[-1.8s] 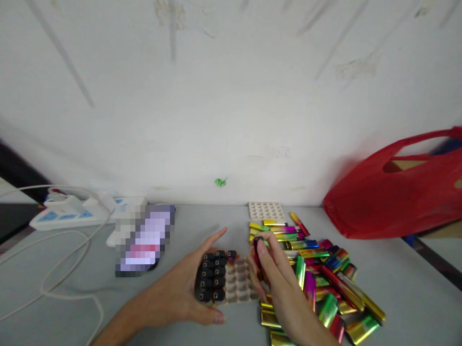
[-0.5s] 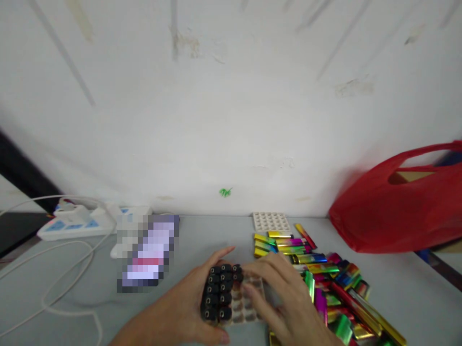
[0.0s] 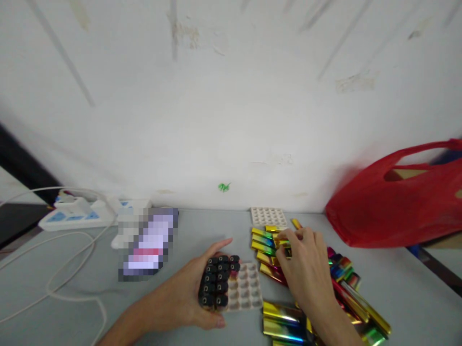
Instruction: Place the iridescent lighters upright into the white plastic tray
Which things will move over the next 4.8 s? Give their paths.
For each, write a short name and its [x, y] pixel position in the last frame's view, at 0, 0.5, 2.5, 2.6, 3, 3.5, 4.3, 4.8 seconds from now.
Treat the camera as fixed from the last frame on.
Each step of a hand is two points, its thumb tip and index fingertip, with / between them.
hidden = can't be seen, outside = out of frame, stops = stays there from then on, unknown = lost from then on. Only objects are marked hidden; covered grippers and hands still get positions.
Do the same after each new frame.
green-gold iridescent lighter: [284, 244] [282, 242] hidden [264, 258] [270, 266] [267, 263] [260, 270] [260, 267]

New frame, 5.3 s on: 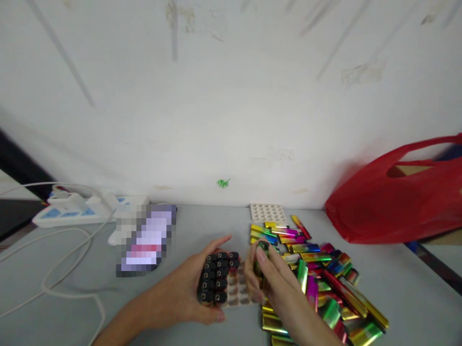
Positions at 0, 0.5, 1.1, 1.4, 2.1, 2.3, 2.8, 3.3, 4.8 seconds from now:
green-gold iridescent lighter: [261, 258] [254, 268] [237, 280] [235, 282] [234, 275] stops
gold-green iridescent lighter: [264, 246] [264, 246] [264, 246] [264, 246] [264, 246] [262, 245] [263, 248] [263, 242] [266, 259]
right hand: [258, 250]/[250, 273] [245, 271]/[229, 257] [230, 291]/[229, 281] [230, 293]/[231, 283] [269, 246]/[263, 246] [267, 248]/[263, 248] [261, 250]/[267, 251] [260, 240]/[261, 239] [267, 242]/[261, 271]

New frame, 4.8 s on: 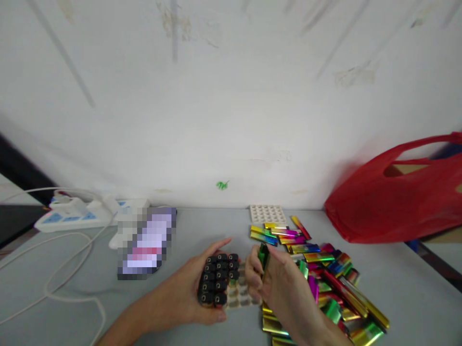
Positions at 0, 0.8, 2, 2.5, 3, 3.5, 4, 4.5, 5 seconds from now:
gold-green iridescent lighter: [263, 259] [265, 263] [264, 258] [261, 270] [239, 300] [237, 295] stops
left hand: [226, 325]/[233, 241] [224, 325]/[232, 241] [224, 338]/[226, 233] [219, 258]/[229, 236] [223, 273]/[230, 239] stops
right hand: [267, 243]/[261, 272] [267, 246]/[264, 281] [271, 236]/[253, 261] [261, 248]/[240, 269] [234, 305]/[230, 296] [233, 302]/[226, 295] [229, 319]/[232, 302] [244, 273]/[245, 281] [273, 249]/[271, 242]

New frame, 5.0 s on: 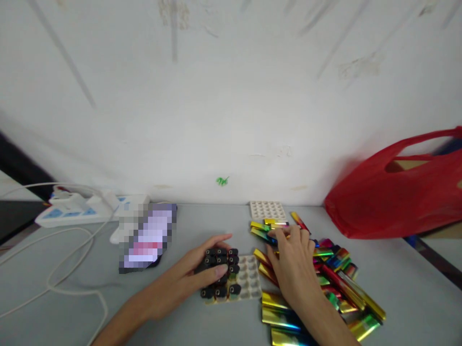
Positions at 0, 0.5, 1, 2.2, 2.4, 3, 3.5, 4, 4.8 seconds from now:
blue-green iridescent lighter: [263, 235] [260, 231] [272, 240] [274, 250] [270, 252] [265, 247] [253, 267] hidden hidden
right hand: [273, 244]/[271, 237] [265, 232]/[266, 232] [269, 228]/[267, 236] [273, 245]/[279, 272] [267, 249]/[271, 275] [267, 235]/[254, 254] [244, 268]/[233, 257] unknown

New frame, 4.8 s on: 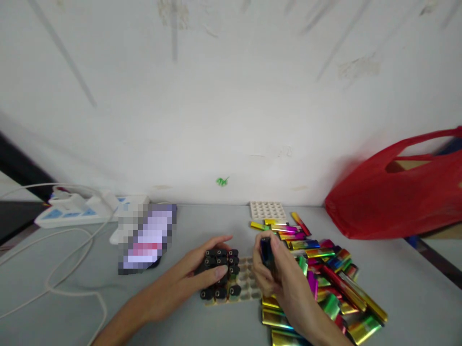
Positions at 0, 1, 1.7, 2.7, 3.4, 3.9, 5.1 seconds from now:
magenta-gold iridescent lighter: hidden hidden hidden [268, 252] [262, 235] [266, 254] [267, 263]
left hand: [225, 267]/[231, 239] [225, 266]/[233, 239] [225, 266]/[233, 240] [224, 304]/[223, 227] [222, 308]/[220, 222] [224, 304]/[220, 219] unknown

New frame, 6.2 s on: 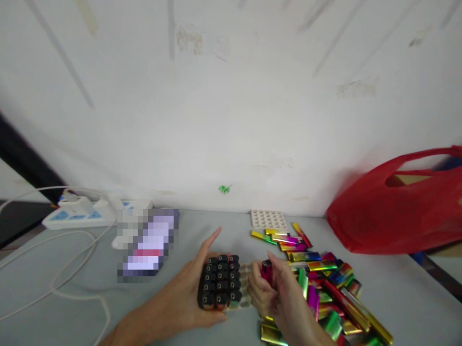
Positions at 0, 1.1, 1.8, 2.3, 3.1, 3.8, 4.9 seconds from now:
magenta-gold iridescent lighter: [267, 272] [265, 271] [250, 285] [250, 290] [249, 300] stops
gold-green iridescent lighter: [263, 237] [263, 237] [263, 237] [263, 237] [260, 234] [256, 253] [273, 256]
left hand: [221, 321]/[219, 231] [221, 311]/[221, 231] [219, 311]/[222, 233] [221, 310]/[223, 233] [219, 313]/[223, 234] [219, 317]/[223, 234] [219, 321]/[225, 236]
right hand: [267, 252]/[267, 290] [263, 248]/[256, 278] [244, 261]/[242, 276] [242, 283]/[246, 291] [269, 259]/[255, 234] [260, 260]/[245, 247] [275, 238]/[263, 264]

